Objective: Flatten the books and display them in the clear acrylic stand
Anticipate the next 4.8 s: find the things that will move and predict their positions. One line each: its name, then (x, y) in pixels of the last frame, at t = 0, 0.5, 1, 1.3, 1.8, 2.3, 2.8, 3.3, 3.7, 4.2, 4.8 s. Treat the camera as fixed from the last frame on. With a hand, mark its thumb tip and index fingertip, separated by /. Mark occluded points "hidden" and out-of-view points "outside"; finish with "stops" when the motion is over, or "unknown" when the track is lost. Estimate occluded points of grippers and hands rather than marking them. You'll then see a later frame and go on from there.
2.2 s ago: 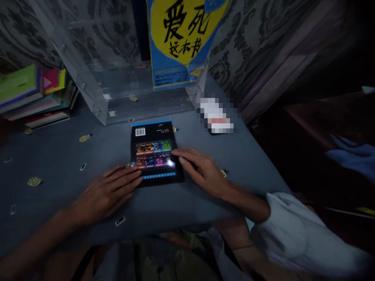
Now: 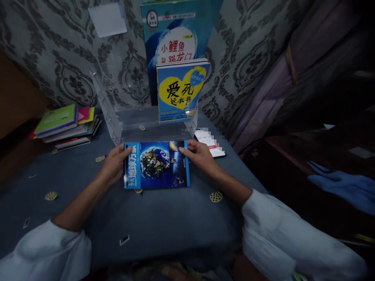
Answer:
blue Earth book with black back cover: (156, 165) (161, 171) (159, 171) (158, 171) (160, 170) (159, 170) (160, 170) (161, 171) (163, 168) (161, 171) (168, 166)
left hand: (136, 147)/(134, 148) (139, 161)/(142, 158) (134, 162)/(139, 153) (135, 162)/(140, 155) (131, 164)/(139, 157) (119, 198)/(134, 185) (146, 164)/(154, 156) (167, 159)/(178, 156) (177, 170)/(190, 170) (163, 195)/(186, 192) (146, 173)/(160, 168)
right hand: (177, 149)/(181, 152) (176, 156)/(176, 151) (140, 179)/(137, 165) (165, 169)/(162, 156) (169, 167)/(166, 155) (169, 167)/(166, 155) (169, 167)/(165, 156) (187, 142)/(178, 138) (187, 140)/(177, 138) (175, 159)/(169, 153) (186, 189)/(183, 174)

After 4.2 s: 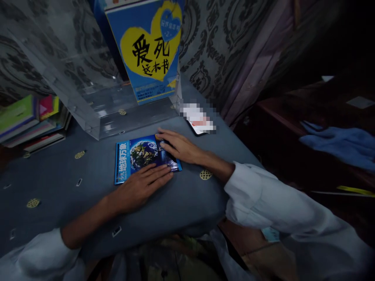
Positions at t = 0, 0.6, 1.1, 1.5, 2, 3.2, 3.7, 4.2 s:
blue Earth book with black back cover: (146, 158) (154, 151) (154, 148) (158, 150) (158, 149) (153, 151) (152, 155) (154, 148)
left hand: (151, 182)/(174, 175) (131, 162)/(145, 155) (135, 145)/(138, 137) (135, 145)/(137, 135) (136, 150)/(139, 139) (142, 154)/(141, 141) (136, 133)/(141, 136) (128, 119)/(139, 123)
right hand: (160, 143)/(154, 136) (175, 172)/(170, 156) (155, 163)/(155, 149) (136, 142)/(138, 131) (156, 134)/(153, 126) (160, 155)/(159, 137) (161, 158)/(160, 140) (167, 144)/(164, 127)

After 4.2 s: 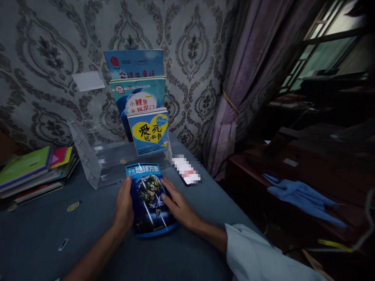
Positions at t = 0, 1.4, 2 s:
left hand: (130, 173)/(138, 174) (141, 203)/(133, 190) (144, 200)/(135, 186)
right hand: (160, 194)/(158, 178) (170, 193)/(166, 175) (168, 195)/(169, 173)

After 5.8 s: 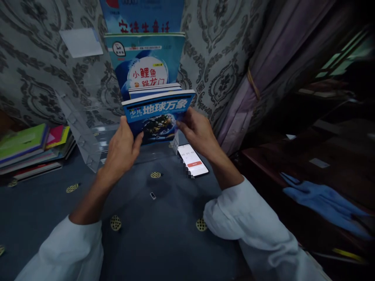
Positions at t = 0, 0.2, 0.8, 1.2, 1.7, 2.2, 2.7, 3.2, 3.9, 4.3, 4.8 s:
blue Earth book with black back cover: (158, 119) (160, 121) (160, 131) (159, 134) (158, 133) (157, 134) (160, 139) (161, 140) (155, 145) stops
green book with girl on front cover: (21, 142) (21, 142) (21, 142) (21, 142) (21, 142) (21, 142) (21, 142) (21, 142) (1, 147) (10, 145) (6, 159)
left hand: (142, 134)/(129, 114) (143, 134)/(136, 122) (144, 140)/(142, 136) (144, 141)/(141, 138) (141, 140)/(139, 134) (142, 139)/(136, 132) (148, 140)/(136, 125) (154, 141)/(142, 123) (36, 124)/(14, 118) (45, 149)/(22, 145) (18, 167)/(23, 163)

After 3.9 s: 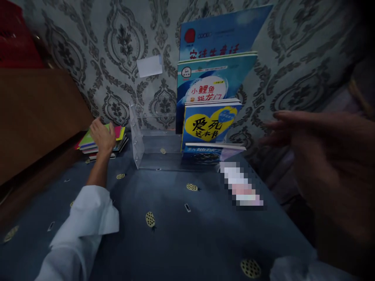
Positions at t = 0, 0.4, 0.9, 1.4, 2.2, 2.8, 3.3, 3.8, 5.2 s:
green book with girl on front cover: (94, 137) (94, 136) (92, 144) (113, 187) (114, 189) (135, 209) (189, 223) (194, 228) (191, 215)
left hand: (112, 124)/(101, 118) (110, 142)/(99, 136) (95, 151)/(97, 149) (118, 211)/(126, 195) (114, 192)/(115, 179) (130, 224)/(135, 201) (171, 239)/(182, 239) (186, 237)/(184, 219) (178, 196)/(177, 181)
right hand: (288, 127)/(269, 113) (265, 132)/(251, 120) (273, 135)/(252, 122) (261, 139)/(244, 128) (242, 149)/(220, 147) (211, 168)/(192, 166) (146, 224)/(146, 204) (172, 206)/(172, 187) (200, 197)/(195, 182)

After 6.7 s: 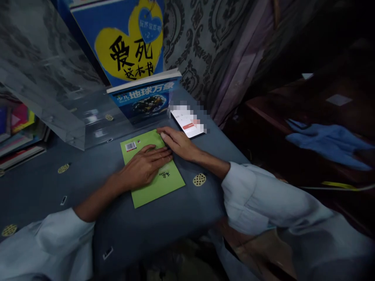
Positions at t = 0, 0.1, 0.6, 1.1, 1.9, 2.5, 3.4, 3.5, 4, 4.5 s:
green book with girl on front cover: (151, 165) (150, 165) (151, 165) (152, 164) (150, 166) (148, 169) (165, 206) (172, 184) (146, 151) (153, 158)
left hand: (159, 163)/(174, 159) (162, 172)/(179, 167) (169, 196)/(187, 191) (129, 152)/(135, 138) (126, 150)/(133, 139) (127, 151)/(134, 140) (139, 171)/(154, 167) (136, 167)/(151, 167) (123, 156)/(133, 165) (125, 152)/(126, 159)
right hand: (161, 134)/(154, 131) (160, 134)/(153, 132) (160, 138)/(153, 134) (159, 145)/(152, 139) (142, 218)/(125, 208) (171, 208)/(161, 179) (192, 206)/(172, 189) (181, 180)/(171, 166) (155, 147)/(160, 147) (162, 148)/(166, 144)

